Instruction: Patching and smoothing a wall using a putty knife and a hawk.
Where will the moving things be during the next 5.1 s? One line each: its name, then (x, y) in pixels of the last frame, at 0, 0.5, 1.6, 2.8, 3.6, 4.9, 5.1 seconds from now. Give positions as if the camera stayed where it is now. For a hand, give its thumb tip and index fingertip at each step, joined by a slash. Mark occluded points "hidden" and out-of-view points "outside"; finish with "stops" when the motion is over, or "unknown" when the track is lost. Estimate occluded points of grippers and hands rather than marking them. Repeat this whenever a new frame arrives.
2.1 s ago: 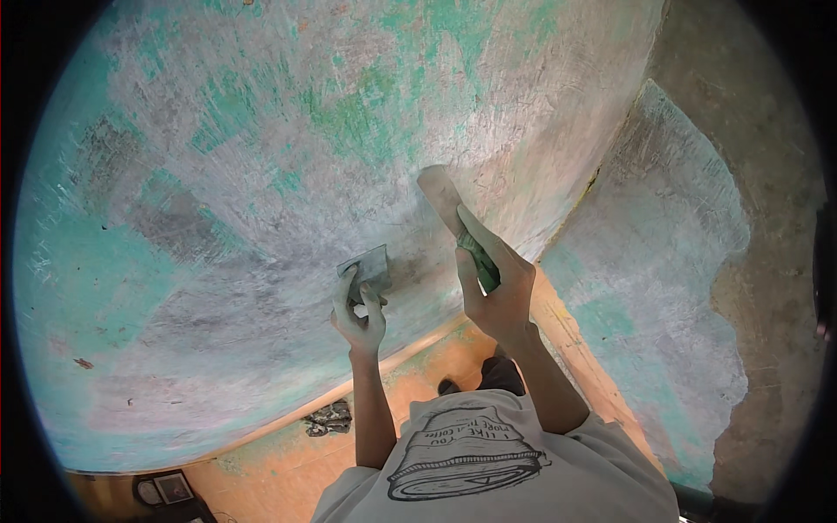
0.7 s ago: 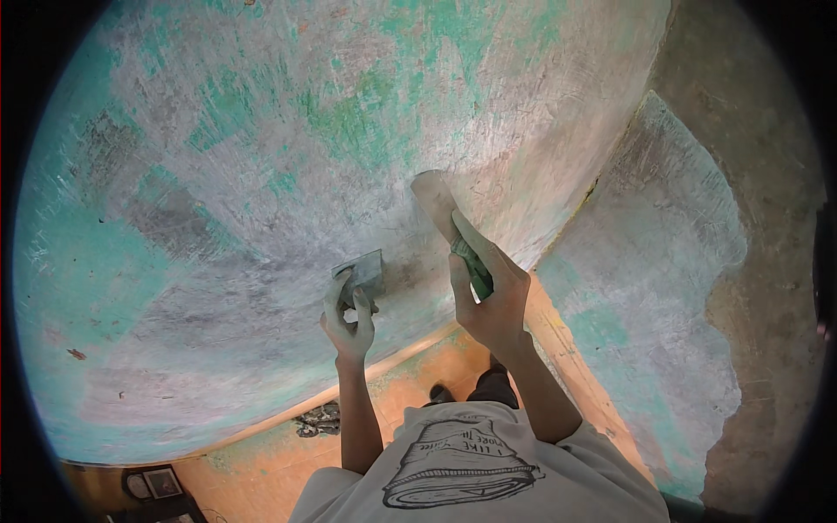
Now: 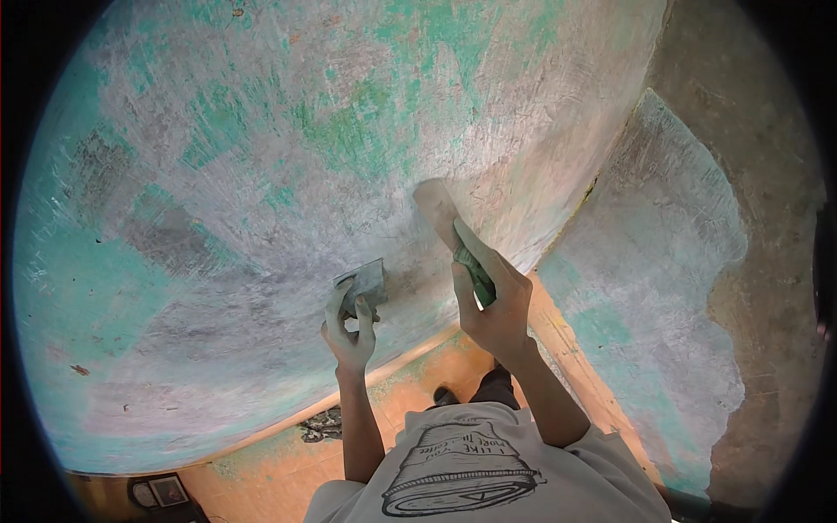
putty knife with green handle: (455, 241) (444, 103) (460, 224) (451, 226) (459, 230) (457, 233) (472, 213)
flat grey metal scraper plate: (362, 286) (361, 345) (362, 288) stops
right hand: (461, 266)/(465, 225) (464, 262)/(468, 220) (468, 256)/(471, 213) (449, 259)/(458, 215) (457, 254)/(468, 210) (458, 255)/(467, 212) (468, 246)/(474, 205)

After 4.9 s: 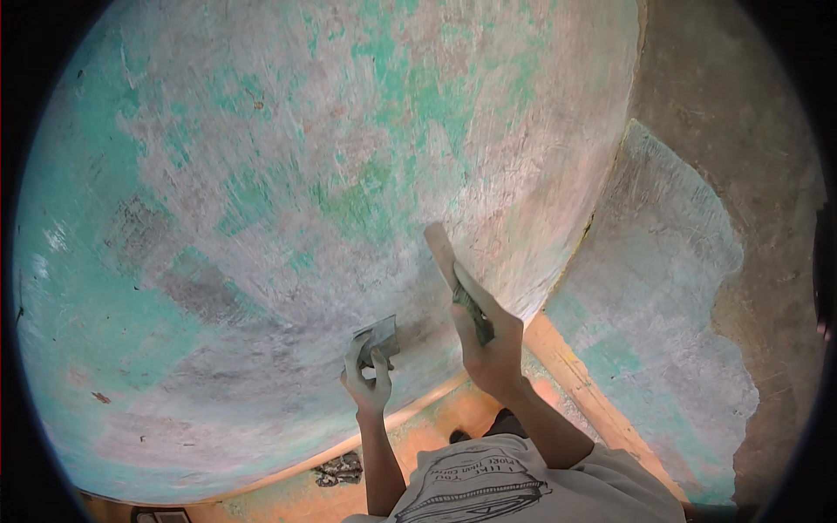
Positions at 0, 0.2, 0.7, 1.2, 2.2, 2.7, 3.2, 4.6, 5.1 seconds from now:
putty knife with green handle: (456, 282) (469, 264) (462, 280) (477, 247) (453, 273) (463, 258) (468, 257) stops
right hand: (459, 302)/(465, 263) (468, 294)/(471, 256) (461, 299)/(470, 259) (467, 277)/(474, 237) (452, 292)/(460, 251) (461, 288)/(466, 245) (471, 285)/(476, 239) stops

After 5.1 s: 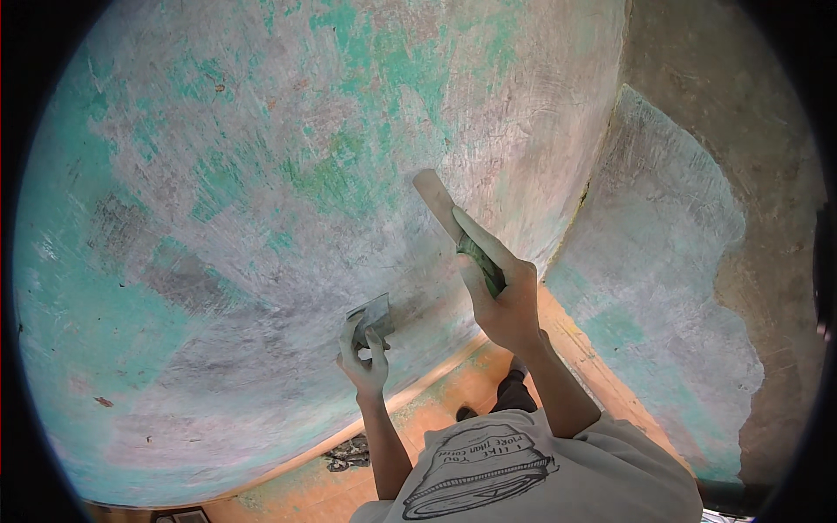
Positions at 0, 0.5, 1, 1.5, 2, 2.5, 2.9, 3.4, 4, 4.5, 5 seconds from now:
putty knife with green handle: (459, 234) (461, 232) (439, 313) (466, 350) (525, 366) (512, 369) (473, 374) (452, 268) (472, 227) stops
flat grey metal scraper plate: (371, 318) (370, 316) (395, 330) (449, 328) (519, 348) (534, 298) (543, 289) (537, 186) (518, 193) stops
left hand: (368, 328)/(359, 313) (368, 327)/(357, 312) (402, 351)/(401, 339) (459, 355)/(460, 343) (519, 370)/(521, 361) (503, 369)/(506, 360) (487, 377)/(444, 365) (473, 285)/(430, 264) (492, 243)/(459, 218) stops
right hand: (462, 260)/(463, 211) (463, 258)/(463, 211) (454, 332)/(445, 288) (503, 340)/(487, 314) (526, 340)/(520, 343) (548, 286)/(544, 295) (556, 276)/(553, 286) (557, 177)/(549, 188) (535, 180)/(528, 187) stops

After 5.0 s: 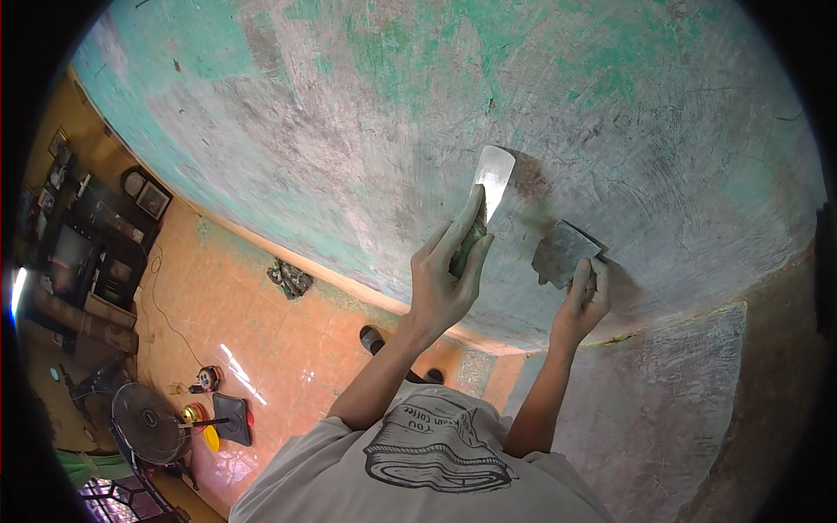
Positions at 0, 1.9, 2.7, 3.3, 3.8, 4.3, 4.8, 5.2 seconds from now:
putty knife with green handle: (481, 209) (474, 199) (471, 192) (469, 196) (472, 187) (468, 194) (479, 186) (489, 185)
left hand: (482, 238)/(475, 187) (475, 228)/(465, 176) (470, 227)/(462, 176) (470, 225)/(460, 172) (469, 224)/(462, 171) (468, 223)/(462, 172) (471, 222)/(469, 170) (477, 223)/(476, 167)

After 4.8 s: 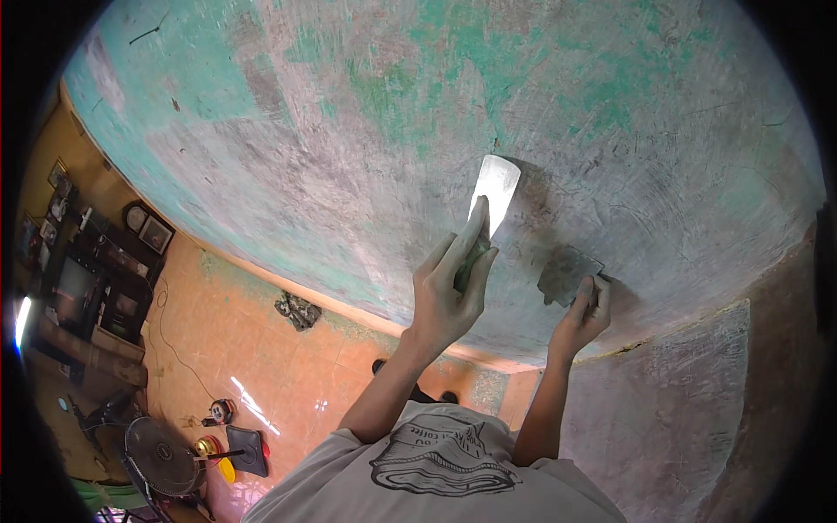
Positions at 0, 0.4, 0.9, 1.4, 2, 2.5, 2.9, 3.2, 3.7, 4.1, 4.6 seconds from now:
putty knife with green handle: (485, 220) (495, 218) (494, 220) (493, 221) (492, 221) (492, 221) (482, 238) (480, 235) (474, 231) (477, 226) (483, 231)

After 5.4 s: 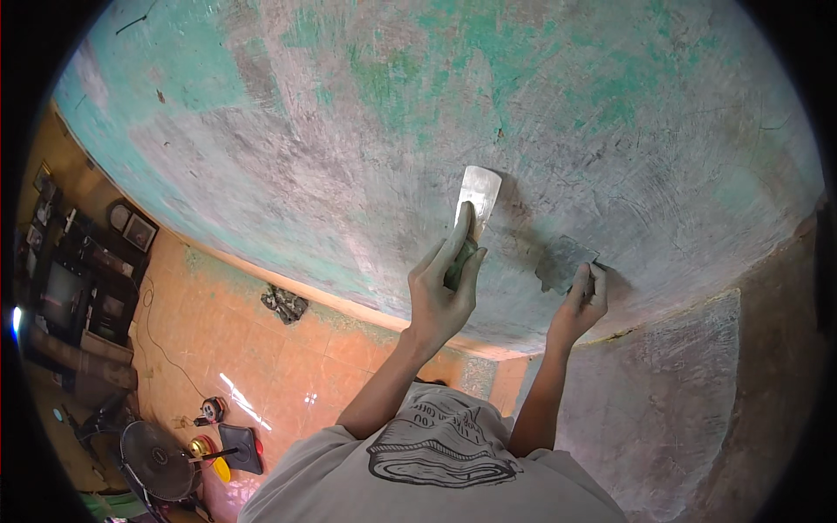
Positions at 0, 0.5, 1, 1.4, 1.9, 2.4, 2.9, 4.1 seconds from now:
putty knife with green handle: (471, 225) (439, 217) (439, 202) (436, 202) (425, 217) (433, 233) (459, 243) (436, 305)
flat grey metal scraper plate: (565, 264) (541, 269) (531, 265) (522, 266) (520, 268) (526, 277) (534, 274) (443, 332)
left hand: (472, 251)/(462, 202) (440, 244)/(431, 195) (436, 238)/(427, 184) (434, 238)/(425, 183) (430, 240)/(421, 188) (440, 259)/(432, 213) (459, 267)/(458, 227) (433, 339)/(438, 323)
right hand: (586, 267)/(577, 267) (563, 276)/(553, 278) (550, 264)/(544, 268) (539, 265)/(537, 266) (540, 268)/(536, 271) (545, 279)/(542, 278) (553, 275)/(550, 276) (465, 329)/(465, 329)

